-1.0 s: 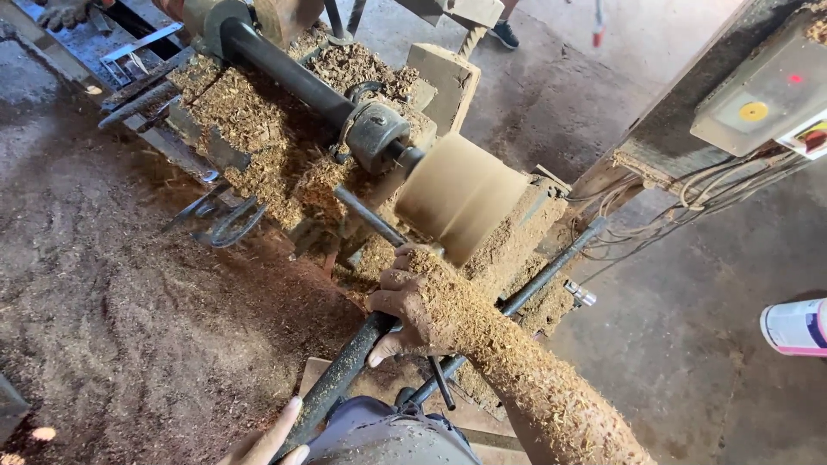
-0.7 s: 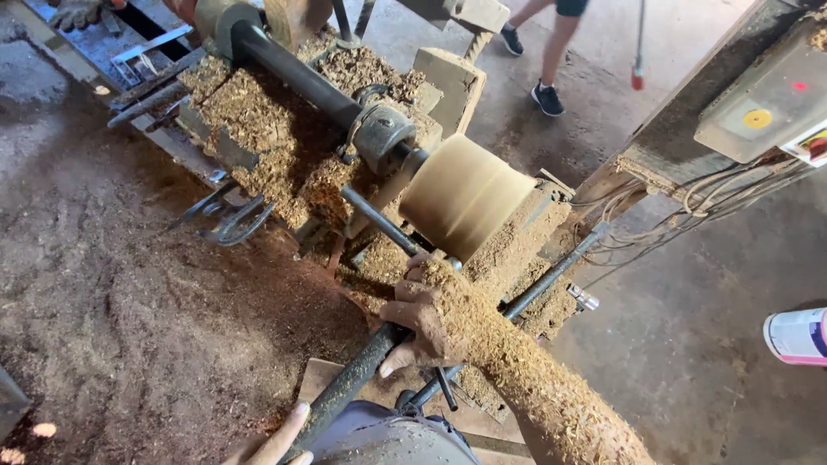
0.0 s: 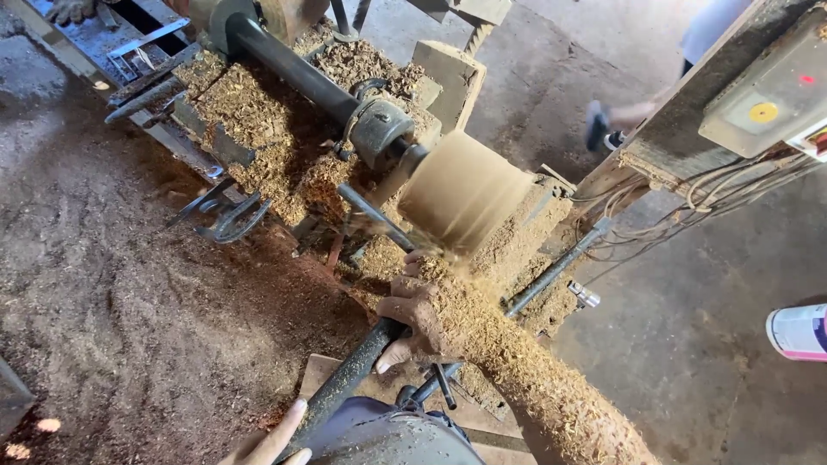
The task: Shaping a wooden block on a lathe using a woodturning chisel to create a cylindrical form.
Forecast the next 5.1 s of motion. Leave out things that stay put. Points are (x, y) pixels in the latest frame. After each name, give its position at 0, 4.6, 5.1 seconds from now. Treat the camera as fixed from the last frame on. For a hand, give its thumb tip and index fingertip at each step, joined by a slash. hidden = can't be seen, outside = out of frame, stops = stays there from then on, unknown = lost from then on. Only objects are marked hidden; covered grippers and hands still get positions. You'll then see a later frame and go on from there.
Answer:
left hand: (304, 458)/(306, 408) outside/(322, 426) unknown
right hand: (431, 294)/(412, 261) (449, 277)/(421, 263) (447, 272)/(431, 264)

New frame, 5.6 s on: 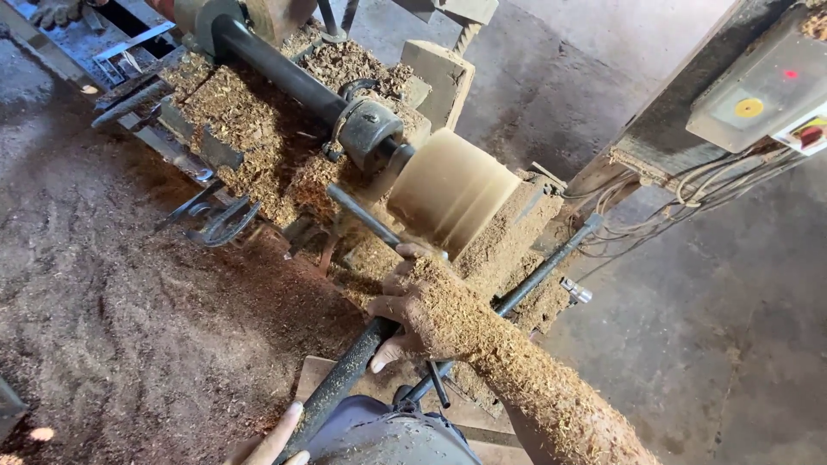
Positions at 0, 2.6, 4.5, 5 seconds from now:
long dark-handled woodturning chisel: (348, 368) (320, 331) (313, 329) (317, 340)
left hand: (300, 454)/(296, 409) (276, 425)/(267, 377) (269, 413)/(261, 365) (274, 422)/(268, 373)
right hand: (372, 336)/(381, 316) (409, 235)/(373, 228) (397, 243)/(359, 234) (347, 327)/(349, 281)

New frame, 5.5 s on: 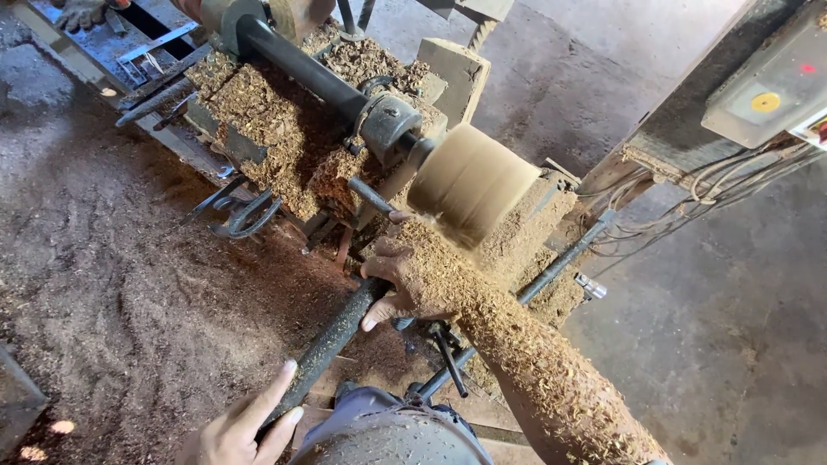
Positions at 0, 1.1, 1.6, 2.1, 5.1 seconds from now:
long dark-handled woodturning chisel: (337, 332) (345, 343) (349, 346) (355, 353) (369, 378)
left hand: (294, 408)/(289, 366) (297, 420)/(295, 377) (300, 422)/(300, 381) (306, 433)/(306, 387) (316, 459)/(318, 416)
right hand: (368, 315)/(365, 273) (405, 277)/(392, 266) (400, 297)/(403, 276) (393, 324)/(375, 279) (391, 346)/(391, 300)

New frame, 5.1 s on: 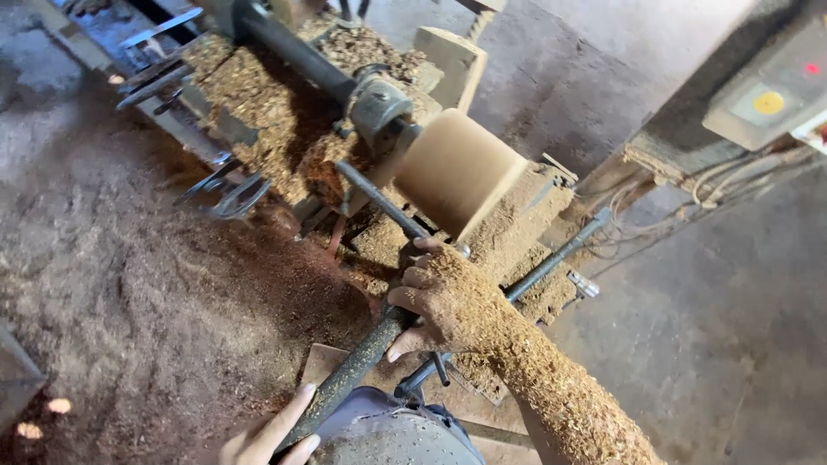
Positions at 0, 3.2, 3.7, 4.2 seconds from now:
long dark-handled woodturning chisel: (360, 359) (375, 268) stops
right hand: (381, 323)/(384, 278) (400, 386)/(394, 391) (421, 422)/(413, 435) (416, 464)/outside

